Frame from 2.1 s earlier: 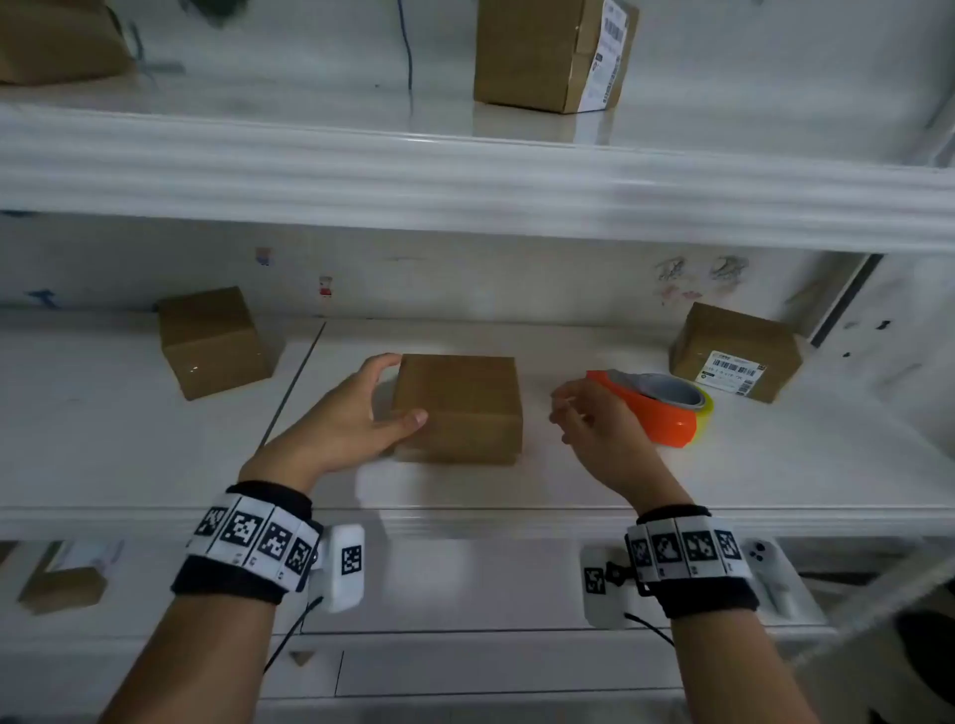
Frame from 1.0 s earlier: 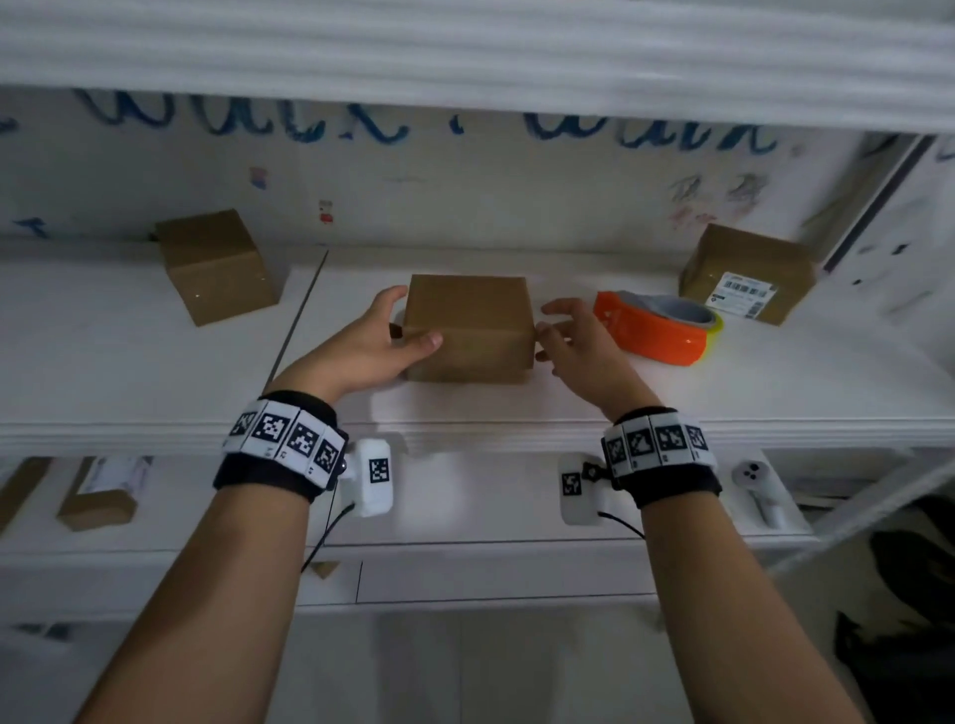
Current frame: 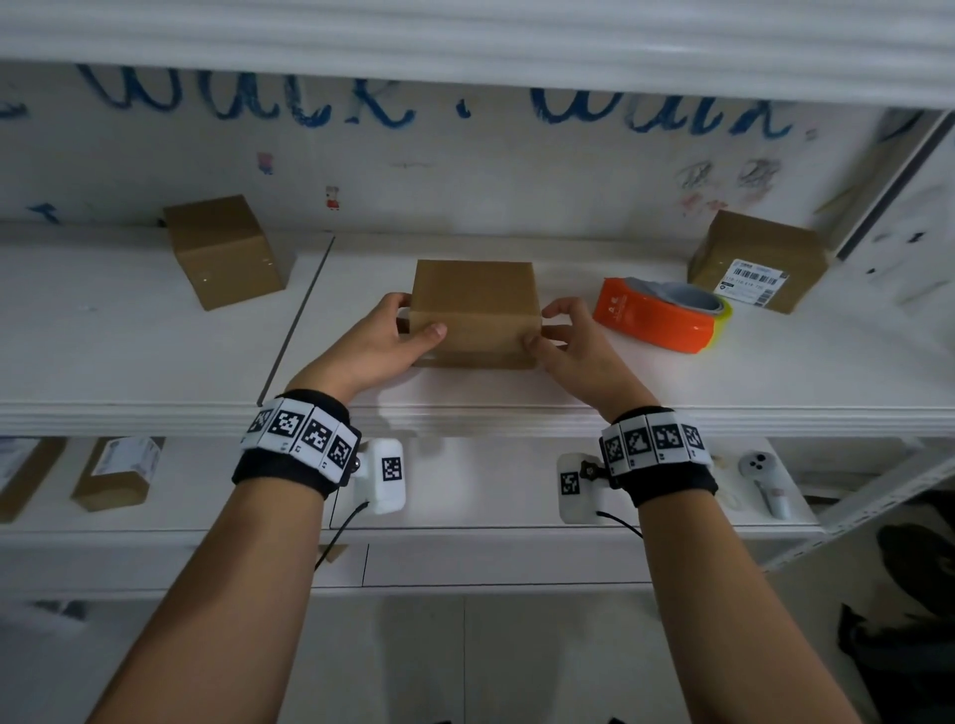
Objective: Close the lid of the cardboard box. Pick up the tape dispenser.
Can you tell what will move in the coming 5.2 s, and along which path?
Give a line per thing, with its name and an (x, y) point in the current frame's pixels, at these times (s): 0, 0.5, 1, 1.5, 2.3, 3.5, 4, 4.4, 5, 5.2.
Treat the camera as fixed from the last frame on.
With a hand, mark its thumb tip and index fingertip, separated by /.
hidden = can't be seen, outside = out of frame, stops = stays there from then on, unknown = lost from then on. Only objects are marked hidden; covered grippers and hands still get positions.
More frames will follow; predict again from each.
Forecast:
plain brown cardboard box: (475, 313) (479, 314) (485, 314) (483, 331) stops
orange tape dispenser with tape roll: (661, 313) (661, 313) (661, 313) (661, 313) (661, 313) (661, 313) (645, 309) (645, 308) (636, 233) (586, 217)
left hand: (447, 324)/(420, 301) (444, 315)/(421, 296) (408, 254)/(422, 322) (413, 273)/(414, 321) (446, 293)/(455, 278) (466, 297)/(470, 285) stops
right hand: (527, 332)/(542, 316) (531, 325)/(543, 311) (571, 262)/(557, 285) (562, 285)/(549, 321) (521, 294)/(518, 282) (592, 270)/(586, 262) (652, 322)/(663, 296) (649, 324)/(659, 294) (655, 205)/(649, 187) (610, 180)/(596, 174)

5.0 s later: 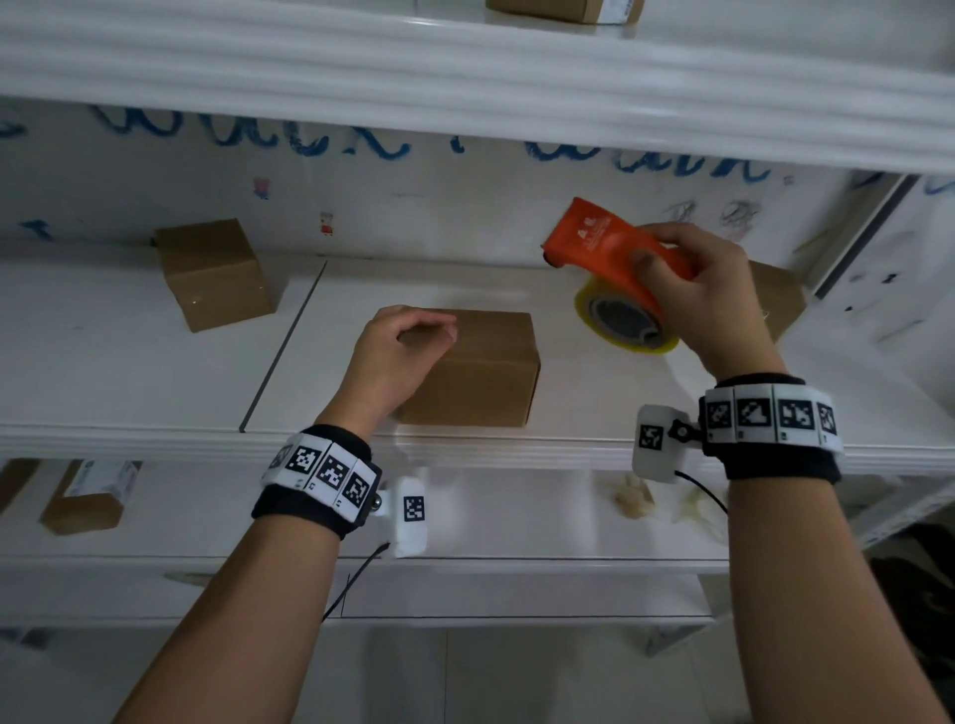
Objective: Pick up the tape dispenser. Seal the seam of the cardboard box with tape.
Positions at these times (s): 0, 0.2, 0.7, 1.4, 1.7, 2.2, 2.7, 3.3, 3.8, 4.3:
orange tape dispenser with tape roll: (619, 276) (563, 259) (441, 265) (415, 276) (408, 278) (423, 278) (439, 280) (430, 290) stops
left hand: (452, 329)/(457, 317) (452, 328)/(456, 316) (452, 330)/(452, 318) (346, 321)/(395, 312) (440, 323)/(415, 291) (455, 318)/(439, 297) (381, 338)/(403, 316) (385, 298)/(403, 326) (392, 307)/(399, 330) (400, 313)/(396, 340)
right hand: (638, 248)/(633, 230) (595, 224)/(582, 217) (467, 213)/(459, 229) (426, 215)/(429, 244) (429, 215)/(453, 251) (439, 214)/(476, 253) (448, 220)/(482, 251) (443, 218)/(483, 247) (432, 222)/(456, 251) (448, 224)/(447, 250)

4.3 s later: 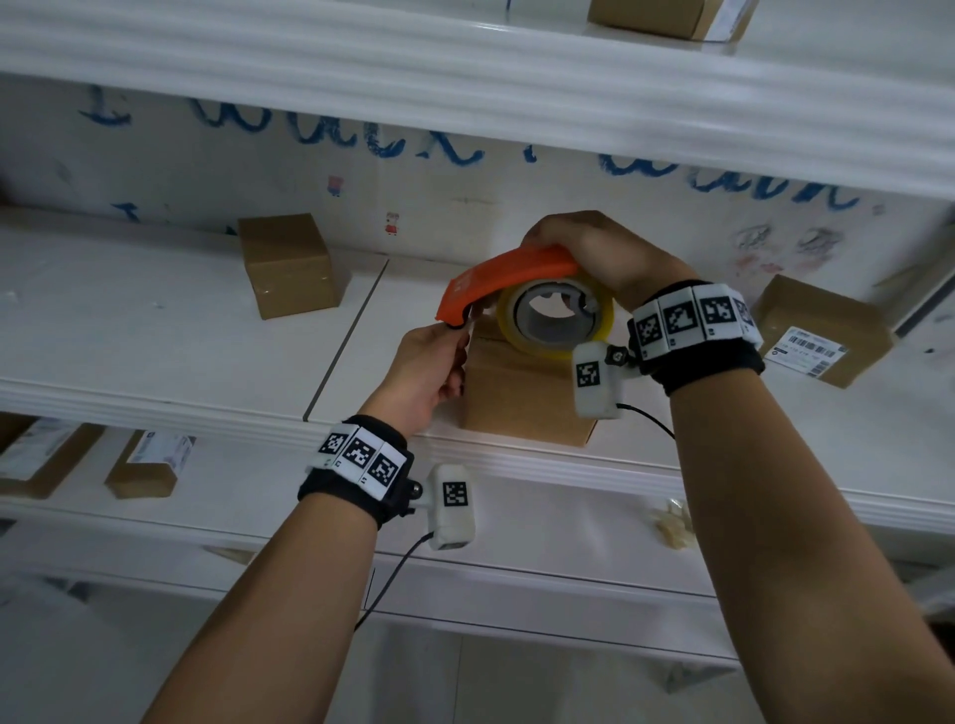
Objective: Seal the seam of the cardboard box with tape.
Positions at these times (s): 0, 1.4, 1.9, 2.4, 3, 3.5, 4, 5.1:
orange tape dispenser with tape roll: (536, 300) (530, 300) (528, 301) (528, 303) (529, 302) (529, 303) (537, 307) (560, 307)
left hand: (467, 318)/(462, 345) (462, 332)/(468, 336) (452, 340)/(475, 335) (467, 339)/(492, 325) (464, 342)/(487, 334) (530, 358)/(500, 317) (521, 365)/(497, 323) (530, 360)/(498, 316)
right hand: (531, 234)/(523, 259) (528, 229)/(509, 261) (528, 231)/(509, 264) (524, 233)/(512, 265) (527, 229)/(515, 263) (512, 234)/(509, 265) (530, 229)/(536, 265) (555, 229)/(572, 271)

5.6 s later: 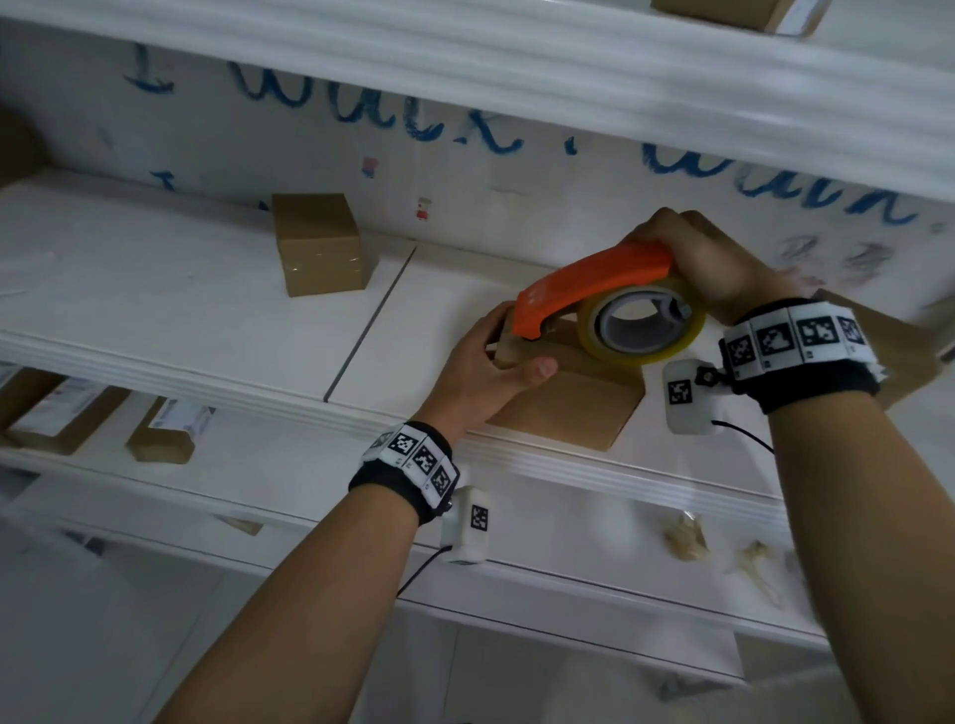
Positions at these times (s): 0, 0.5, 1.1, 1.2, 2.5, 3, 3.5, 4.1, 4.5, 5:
orange tape dispenser with tape roll: (618, 303) (618, 303) (614, 299) (614, 301) (660, 303) (682, 321) (693, 330) (690, 330) (691, 333) (708, 343)
left hand: (557, 359)/(534, 302) (558, 362)/(530, 287) (574, 353)/(546, 278) (575, 354)/(546, 284) (576, 355)/(543, 287) (579, 356)/(550, 296) (574, 356)/(551, 303) (595, 356)/(563, 298) (605, 381)/(567, 318) (605, 381)/(570, 316)
right hand: (628, 219)/(620, 251) (624, 219)/(628, 255) (634, 223)/(629, 265) (642, 222)/(624, 265) (701, 236)/(686, 266) (732, 243)/(700, 287) (740, 251)/(711, 283) (735, 256)/(712, 288) (738, 261)/(713, 290) (753, 278)/(730, 307)

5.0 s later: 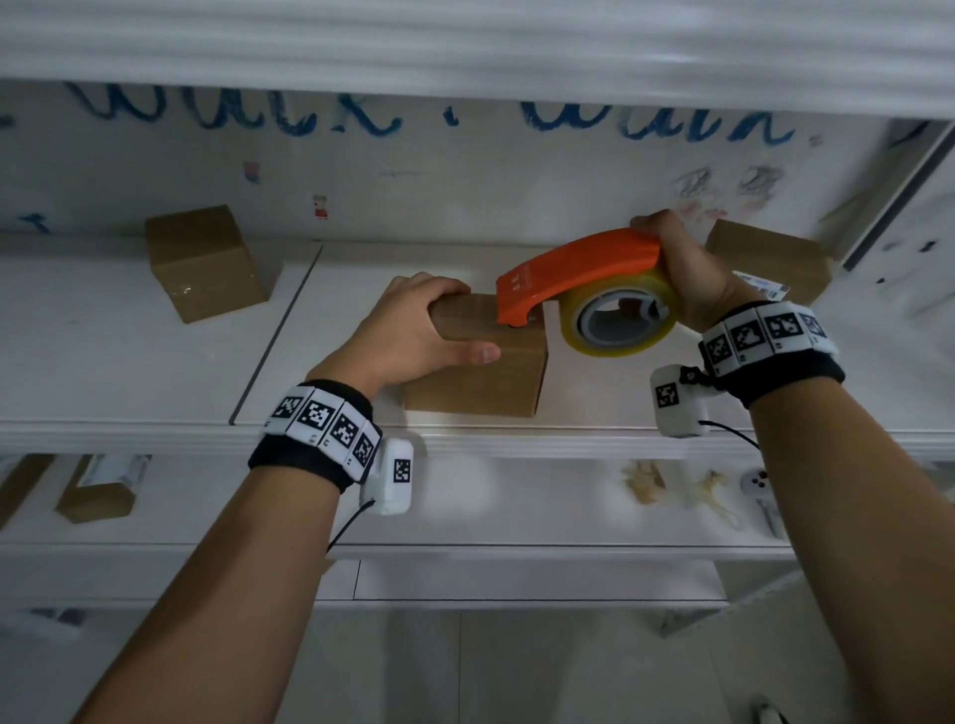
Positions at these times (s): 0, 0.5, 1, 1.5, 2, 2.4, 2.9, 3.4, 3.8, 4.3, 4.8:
orange tape dispenser with tape roll: (600, 293) (617, 302) (619, 297) (617, 296) (617, 296) (615, 295) (617, 299) (646, 309) (642, 319) (638, 336) (638, 335)
left hand: (499, 349)/(468, 290) (499, 348)/(470, 289) (501, 344)/(472, 279) (496, 312)/(478, 269) (523, 329)/(516, 278) (551, 393)/(517, 285) (544, 383)/(515, 277) stops
right hand: (626, 220)/(614, 253) (641, 230)/(632, 256) (642, 225)/(634, 256) (634, 220)/(632, 252) (632, 223)/(628, 255) (632, 220)/(629, 256) (637, 226)/(630, 258) (672, 241)/(661, 276) (673, 259)/(660, 289) (634, 279)/(635, 326) (607, 283)/(630, 330)

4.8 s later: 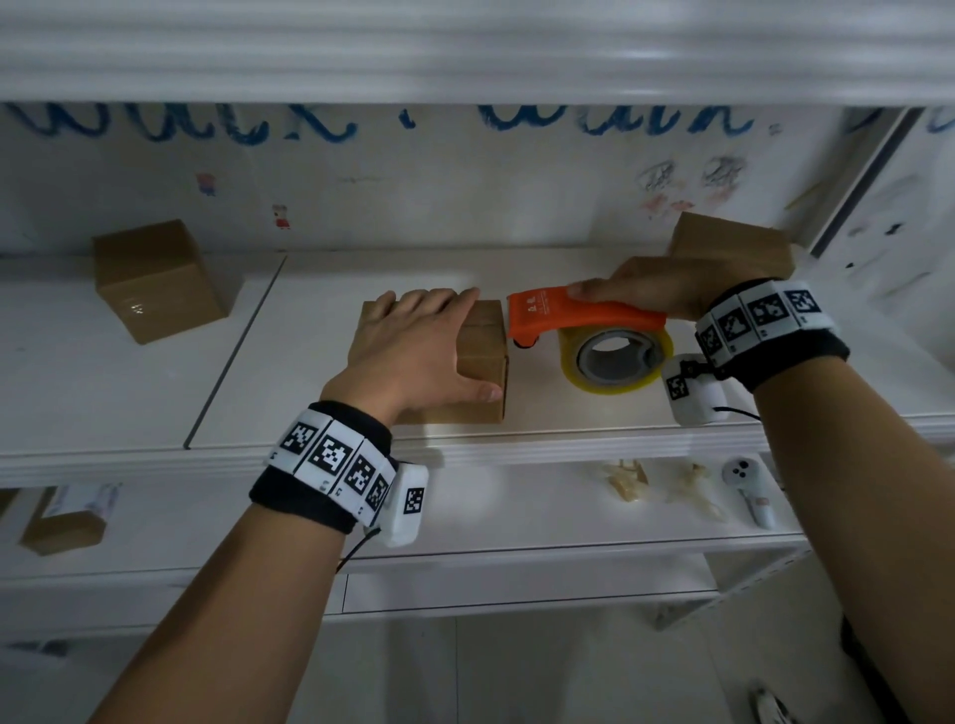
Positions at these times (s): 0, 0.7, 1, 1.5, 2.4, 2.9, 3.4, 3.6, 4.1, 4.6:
orange tape dispenser with tape roll: (598, 336) (601, 340) (601, 345) (602, 356) (593, 351) (597, 350) (606, 371) (610, 358) (667, 327) (660, 347)
left hand: (505, 389)/(474, 282) (517, 390)/(496, 294) (513, 392)/(497, 294) (509, 392)/(494, 296) (509, 394)/(498, 303) (509, 396)/(498, 303) (514, 393)/(498, 297) (513, 390)/(497, 297) (514, 390)/(498, 295) (516, 388)/(511, 279)
right hand: (561, 285)/(593, 331) (565, 291)/(590, 334) (569, 293)/(590, 338) (563, 307)/(597, 354) (545, 315)/(593, 348) (546, 312)/(602, 339) (553, 352)/(621, 348) (564, 335)/(623, 341) (620, 288)/(676, 311) (618, 304)/(654, 337)

